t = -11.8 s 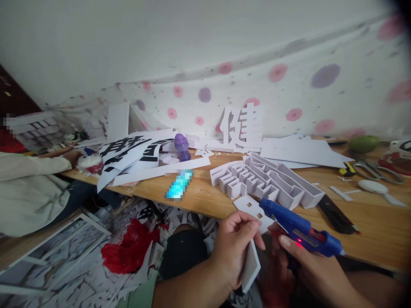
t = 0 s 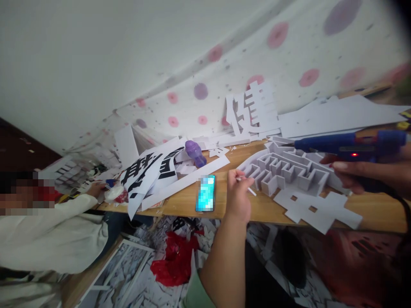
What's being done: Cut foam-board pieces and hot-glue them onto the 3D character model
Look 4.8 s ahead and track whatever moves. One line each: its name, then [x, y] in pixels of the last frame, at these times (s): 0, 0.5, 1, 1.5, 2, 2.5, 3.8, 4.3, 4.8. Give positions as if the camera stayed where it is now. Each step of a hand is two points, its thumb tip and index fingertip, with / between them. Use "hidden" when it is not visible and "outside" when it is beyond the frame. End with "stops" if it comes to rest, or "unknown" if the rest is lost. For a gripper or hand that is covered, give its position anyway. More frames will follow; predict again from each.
blue hot glue gun: hidden hidden hidden [399, 153] [387, 156] [371, 158] [328, 181] [330, 177] [320, 172]
small white rectangular foam-board piece: hidden hidden [249, 184] [273, 190] [284, 184] [283, 185] [277, 186] hidden hidden

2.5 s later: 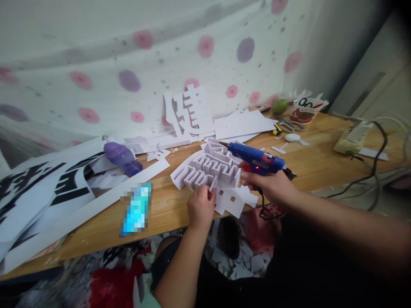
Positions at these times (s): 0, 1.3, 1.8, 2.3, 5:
blue hot glue gun: [256, 159] [236, 179] [237, 176] [231, 172] [245, 180]
small white rectangular foam-board piece: [213, 186] [208, 188] hidden hidden [235, 204]
left hand: [213, 190]/[210, 194] [207, 194]/[207, 198] [208, 197]/[208, 198] [207, 197]/[208, 200] [241, 222]/[237, 211]
right hand: [240, 175]/[239, 168] [234, 196]/[233, 189] [228, 192]/[228, 184] [222, 186]/[223, 183] [229, 196]/[236, 190]

